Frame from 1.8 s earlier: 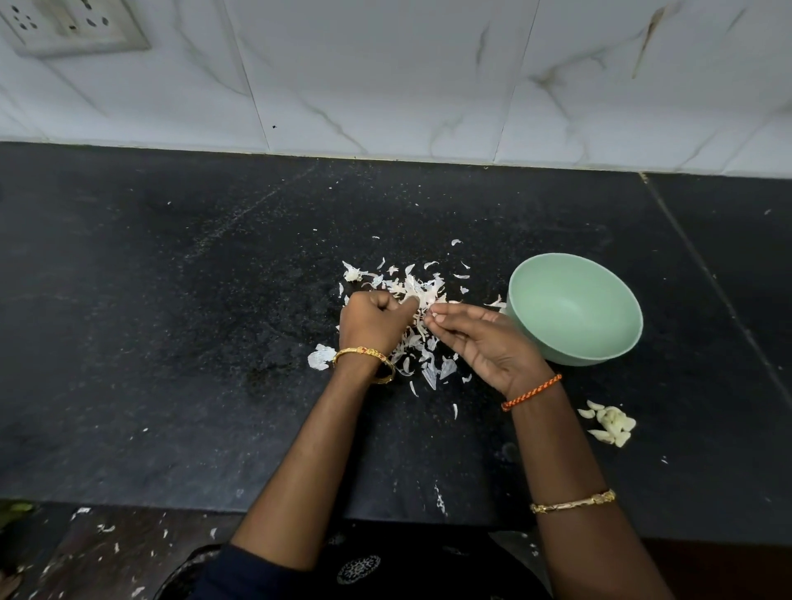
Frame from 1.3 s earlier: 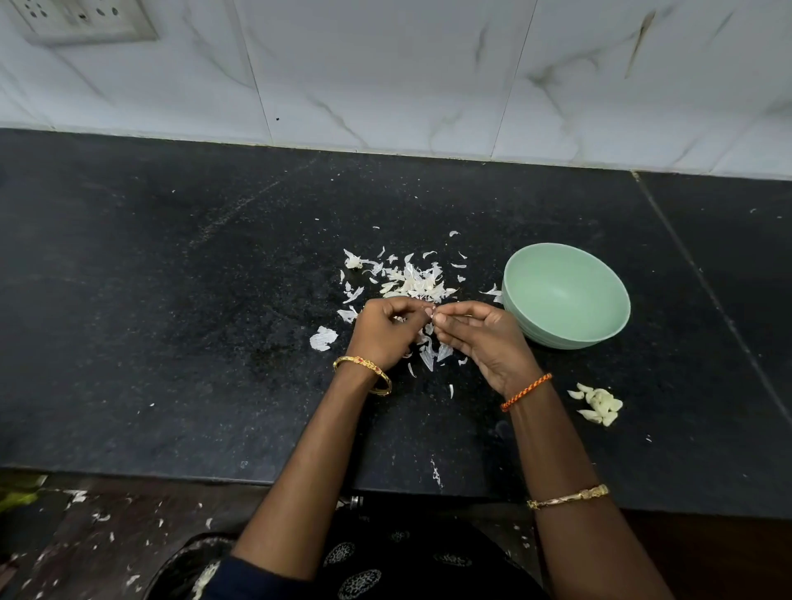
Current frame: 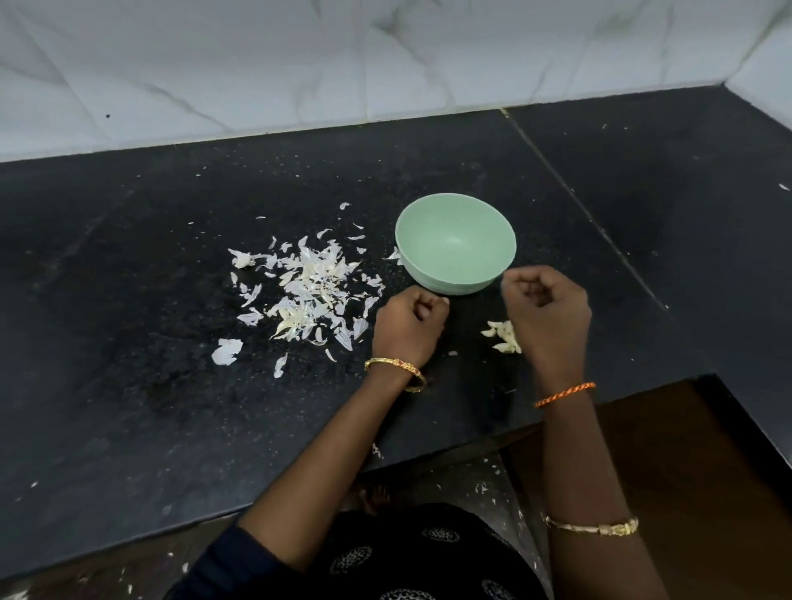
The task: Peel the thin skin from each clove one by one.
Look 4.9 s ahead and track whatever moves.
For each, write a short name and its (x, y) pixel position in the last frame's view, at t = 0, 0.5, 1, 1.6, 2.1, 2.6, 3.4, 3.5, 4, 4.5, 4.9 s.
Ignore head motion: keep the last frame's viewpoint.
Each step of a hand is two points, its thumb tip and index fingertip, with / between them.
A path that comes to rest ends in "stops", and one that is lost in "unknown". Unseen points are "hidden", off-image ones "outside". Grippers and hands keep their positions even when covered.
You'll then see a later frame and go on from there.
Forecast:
small garlic clove: hidden hidden (354, 267) (341, 245) (328, 253) (332, 251) (332, 255) (333, 255) (330, 248) stops
left hand: (444, 299)/(442, 311) (318, 284)/(326, 293) (308, 258)/(304, 252) (333, 243)/(340, 244) (327, 243)/(323, 254) (333, 251)/(334, 260) (332, 260)/(334, 267) (331, 260)/(332, 268) (324, 248)/(316, 263) (326, 242)/(327, 247) (324, 247)/(321, 251)
right hand: (512, 282)/(505, 276) (354, 288)/(344, 285) (360, 264)/(353, 255) (349, 253)/(343, 256) (330, 262)/(322, 244) (339, 249)/(337, 246) (344, 261)/(335, 253) (341, 259)/(332, 253) (340, 253)/(330, 249) (339, 246)/(334, 251) (331, 247)/(330, 254)

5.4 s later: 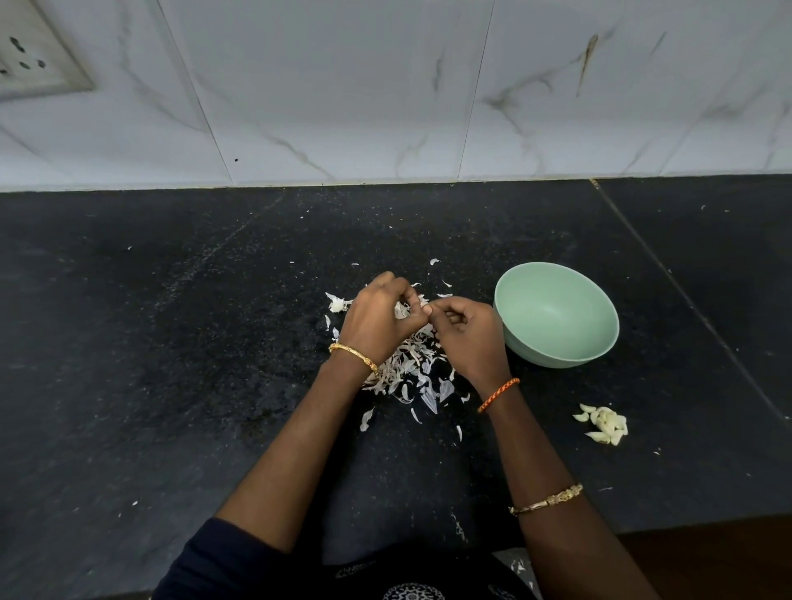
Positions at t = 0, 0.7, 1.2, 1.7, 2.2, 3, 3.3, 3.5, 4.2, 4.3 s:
small garlic clove: (428, 307) (435, 289) (438, 292) (432, 297) (429, 296) (444, 287) (436, 292) stops
left hand: (422, 305)/(410, 306) (420, 294)/(417, 311) (431, 302)/(432, 298) (426, 296)/(428, 297) (423, 295)/(422, 307) (426, 299)/(417, 314) (427, 292)/(433, 289) (428, 297)/(430, 294) (435, 299)/(423, 300) (437, 301)/(427, 303)
right hand: (429, 306)/(423, 309) (437, 293)/(432, 293) (443, 297)/(441, 296) (435, 303)/(436, 294) (429, 303)/(433, 291) (443, 296)/(452, 281) (437, 301)/(448, 285) (434, 303)/(444, 287) stops

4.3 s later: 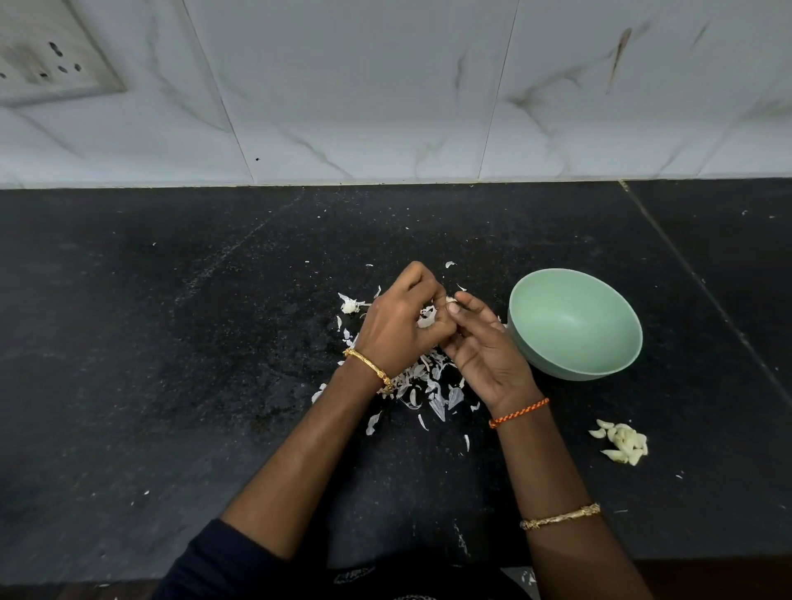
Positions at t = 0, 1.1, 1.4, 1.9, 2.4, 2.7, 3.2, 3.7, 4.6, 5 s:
small garlic clove: (449, 301) (437, 308) (433, 309) (433, 315) (435, 308) (431, 307) (431, 314) (438, 322) stops
left hand: (448, 307)/(437, 308) (435, 296)/(428, 281) (425, 302)/(427, 289) (411, 289)/(417, 293) (407, 298)/(408, 326) (403, 310)/(417, 313) (430, 311)/(428, 323) (426, 319)/(412, 325) (432, 322)/(439, 323) (434, 313)/(439, 322)
right hand: (448, 310)/(452, 293) (437, 312)/(449, 295) (432, 313)/(448, 302) (430, 315)/(443, 298) (434, 312)/(444, 296) (430, 311)/(439, 296) (433, 317)/(444, 301) (440, 323)/(450, 311) (444, 325)/(474, 298) (441, 320)/(446, 312)

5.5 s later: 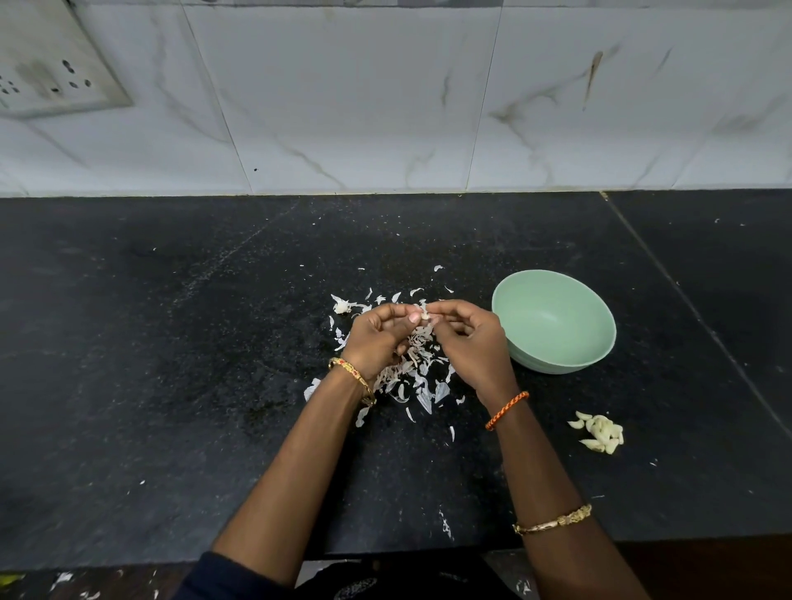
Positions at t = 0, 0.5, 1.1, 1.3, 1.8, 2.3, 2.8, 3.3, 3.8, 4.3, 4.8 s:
small garlic clove: (426, 315) (420, 319) (438, 328) (437, 328) (442, 356) (612, 430) hidden hidden hidden hidden hidden
small garlic clove: hidden hidden hidden hidden hidden hidden hidden hidden (375, 337) (391, 305) (391, 297)
left hand: (419, 316)/(422, 315) (401, 306)/(414, 321) (408, 315)/(421, 319) (414, 322)/(423, 324) (436, 340)/(448, 350) (502, 352)/(500, 355) (486, 359)/(480, 371) (331, 328)/(350, 334) (374, 336)/(376, 339) (385, 304)/(385, 295) (386, 300)/(382, 306)
right hand: (436, 319)/(426, 309) (425, 322)/(422, 324) (446, 322)/(434, 324) (443, 323)/(432, 323) (447, 361)/(448, 354) (616, 430)/(613, 427) (549, 366)/(543, 359) (368, 361)/(375, 368) (376, 346)/(384, 352) (390, 316)/(394, 308) (398, 303)/(393, 295)

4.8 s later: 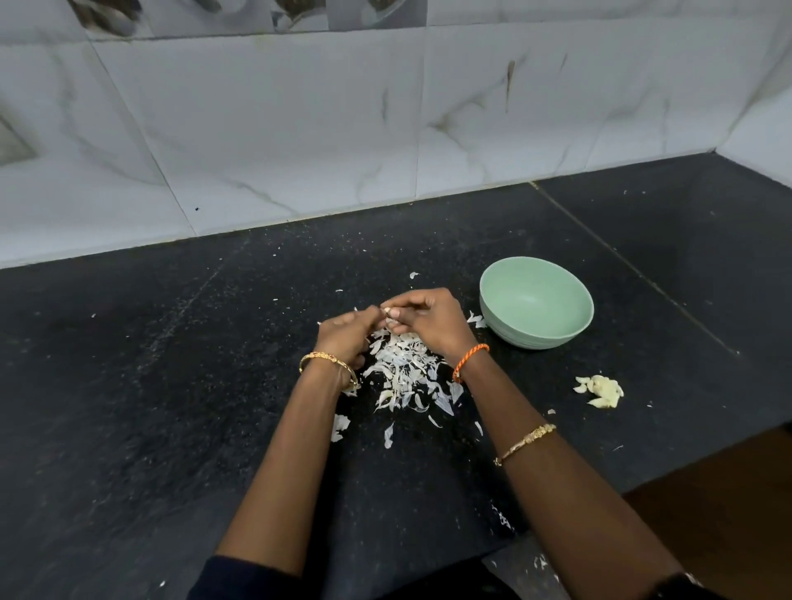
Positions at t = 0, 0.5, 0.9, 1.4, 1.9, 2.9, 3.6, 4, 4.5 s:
small garlic clove: (386, 310) (389, 312) (389, 304) (398, 306) (398, 308) (400, 321) (413, 306) (403, 309) (406, 317)
left hand: (383, 314)/(382, 320) (387, 309)/(391, 312) (383, 302)/(379, 316) (389, 300)/(385, 320) (400, 309)/(396, 307) (397, 322)/(398, 322) (385, 319)/(379, 329) (402, 316)/(397, 317) (405, 315)/(405, 312)
right hand: (393, 314)/(387, 308) (396, 311)/(386, 307) (390, 310)/(385, 302) (401, 307)/(395, 299) (400, 312)/(397, 309) (402, 327)/(398, 323) (411, 312)/(408, 304) (407, 317)/(401, 307) (408, 321)/(407, 310)

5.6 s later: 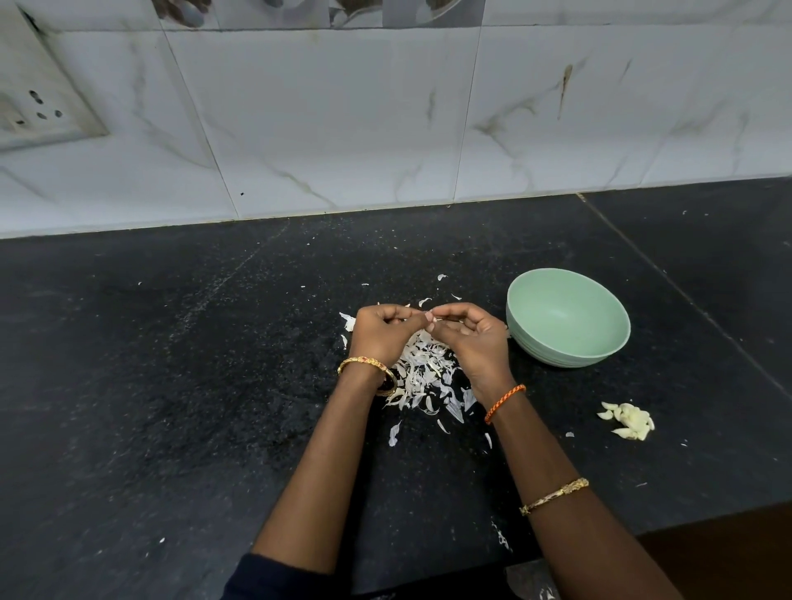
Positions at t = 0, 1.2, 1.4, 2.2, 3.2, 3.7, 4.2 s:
small garlic clove: (432, 319) (428, 323) (429, 321) (435, 324) (439, 337) (446, 328) (445, 326)
left hand: (433, 316)/(428, 318) (429, 320)/(427, 316) (429, 320)/(429, 318) (433, 327)/(425, 328) (435, 333)/(422, 327) (423, 332)/(415, 338) (447, 335)/(440, 327)
right hand: (425, 326)/(433, 311) (430, 325)/(427, 319) (433, 325)/(431, 319) (434, 328)/(433, 318) (440, 344)/(437, 334) (449, 330)/(444, 324) (448, 329)/(446, 322)

